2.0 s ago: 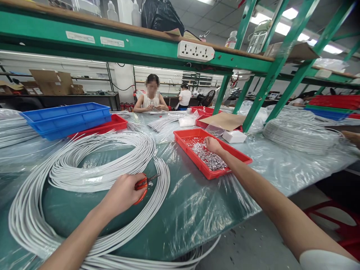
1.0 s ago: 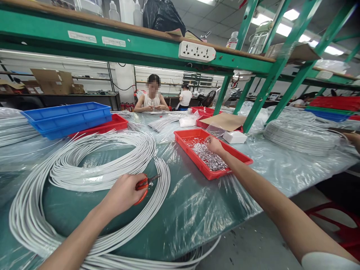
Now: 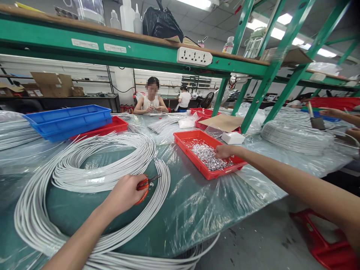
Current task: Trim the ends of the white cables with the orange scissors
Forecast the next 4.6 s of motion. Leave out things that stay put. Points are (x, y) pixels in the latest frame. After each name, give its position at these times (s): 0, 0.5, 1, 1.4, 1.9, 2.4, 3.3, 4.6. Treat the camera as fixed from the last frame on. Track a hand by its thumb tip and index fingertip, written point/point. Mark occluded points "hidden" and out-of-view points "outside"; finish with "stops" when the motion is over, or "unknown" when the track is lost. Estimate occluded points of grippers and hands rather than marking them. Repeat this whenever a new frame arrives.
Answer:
right hand: (210, 150)/(211, 147) (203, 150)/(206, 148) (193, 151)/(196, 147) (194, 152)/(196, 151) (201, 146)/(202, 143) (200, 146)/(202, 144) (200, 145)/(201, 143) (196, 144)/(198, 140)

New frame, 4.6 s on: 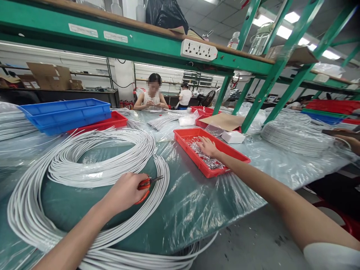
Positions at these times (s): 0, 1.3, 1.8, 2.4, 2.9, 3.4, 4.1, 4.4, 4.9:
right hand: (197, 142)/(198, 137) (195, 149)/(196, 147) (200, 142)/(201, 144) (200, 146)/(204, 147) (193, 151)/(193, 146) (195, 151)/(196, 148) (195, 143)/(200, 139) (193, 151)/(194, 145) (197, 146)/(199, 144)

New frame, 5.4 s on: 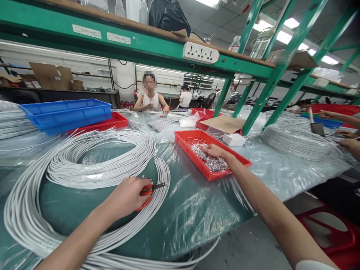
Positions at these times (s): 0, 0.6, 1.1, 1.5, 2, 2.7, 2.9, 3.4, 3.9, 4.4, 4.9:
right hand: (199, 146)/(208, 153) (197, 145)/(205, 153) (194, 149)/(200, 143) (198, 151)/(198, 147) (200, 145)/(203, 143) (195, 153)/(204, 165) (195, 148)/(203, 161) (195, 147)/(200, 142) (198, 152)/(199, 148) (202, 147)/(204, 143) (196, 150)/(197, 147)

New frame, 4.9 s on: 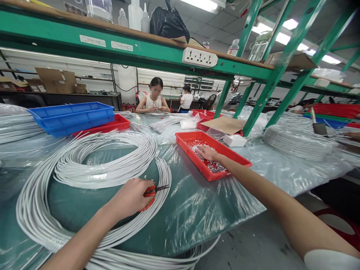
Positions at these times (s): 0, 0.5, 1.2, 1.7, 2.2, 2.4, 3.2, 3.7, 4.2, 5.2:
right hand: (197, 152)/(197, 148) (196, 154)/(196, 150) (201, 153)/(203, 149) (200, 152)/(201, 148) (198, 148)/(205, 144) (201, 146)/(209, 150) (202, 144)/(205, 145) (199, 153)/(199, 149) (200, 150)/(200, 146) (198, 149)/(198, 145)

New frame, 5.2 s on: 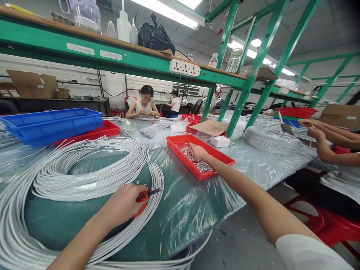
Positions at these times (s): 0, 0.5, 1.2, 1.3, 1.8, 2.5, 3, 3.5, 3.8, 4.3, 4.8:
orange-handled scissors: (146, 196) (142, 190) (143, 191) (143, 191) (131, 177) (132, 179) (131, 177) (133, 179) (132, 177) (132, 180) (133, 180)
left hand: (140, 198)/(136, 203) (134, 195)/(134, 199) (134, 196)/(133, 199) (134, 196)/(132, 198) (127, 181)/(124, 185) (126, 184)/(128, 187) (126, 182)/(128, 186) (126, 183)/(126, 188) (126, 183)/(127, 188) stops
right hand: (188, 152)/(188, 147) (191, 141)/(187, 137) (180, 181)/(178, 178) (178, 183)/(177, 182) (155, 182)/(155, 183) (146, 188)/(140, 190) (150, 168)/(150, 171) (192, 148)/(196, 150) (172, 158)/(171, 159) (152, 184)/(154, 185) (153, 184)/(152, 184)

